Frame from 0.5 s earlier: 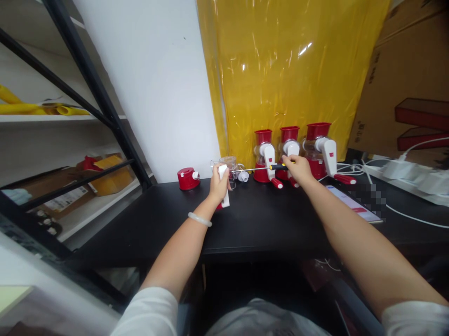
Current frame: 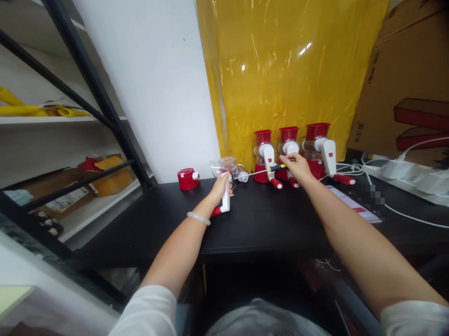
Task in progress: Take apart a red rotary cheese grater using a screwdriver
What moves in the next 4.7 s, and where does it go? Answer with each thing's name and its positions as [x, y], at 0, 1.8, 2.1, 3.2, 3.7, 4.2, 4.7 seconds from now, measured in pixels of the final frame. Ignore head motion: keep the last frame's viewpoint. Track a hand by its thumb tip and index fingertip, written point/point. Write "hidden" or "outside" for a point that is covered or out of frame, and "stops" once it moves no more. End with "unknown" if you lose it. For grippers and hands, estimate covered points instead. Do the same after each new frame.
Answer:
white crank handle with red grip: [226, 197] [224, 194] [225, 195] [225, 197] [226, 185] [224, 195] [226, 195]

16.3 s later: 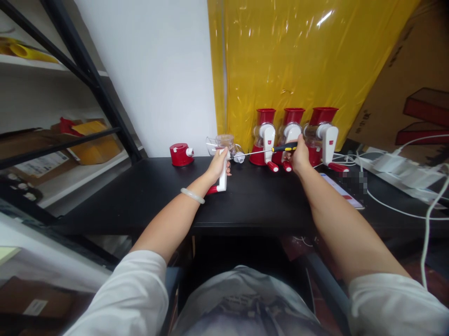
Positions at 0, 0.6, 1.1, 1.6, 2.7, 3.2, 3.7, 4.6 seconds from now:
left hand: [230, 145]/[229, 153] [229, 144]/[228, 152] [229, 144]/[228, 151] [238, 158]/[228, 153] [230, 163]/[227, 152] stops
right hand: [294, 131]/[291, 143] [289, 137]/[290, 143] [287, 139]/[289, 144] [292, 135]/[290, 144] [289, 135]/[287, 146] [284, 138]/[286, 144] [289, 134]/[288, 145] [287, 138]/[288, 147]

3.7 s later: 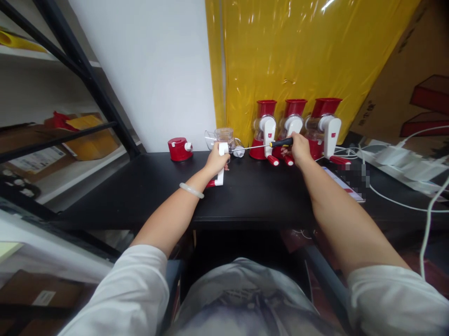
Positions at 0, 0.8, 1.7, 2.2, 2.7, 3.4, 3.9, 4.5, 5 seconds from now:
left hand: [228, 158]/[226, 146] [229, 158]/[226, 145] [231, 158]/[228, 145] [231, 158]/[228, 146] [231, 157]/[228, 145] [232, 155]/[228, 146] [230, 142]/[230, 145] stops
right hand: [289, 127]/[288, 138] [287, 132]/[289, 141] [286, 129]/[290, 139] [289, 129]/[291, 136] [287, 132]/[290, 137] [288, 135]/[290, 137] [291, 127]/[294, 137] [292, 128]/[293, 138] [285, 136]/[289, 137]

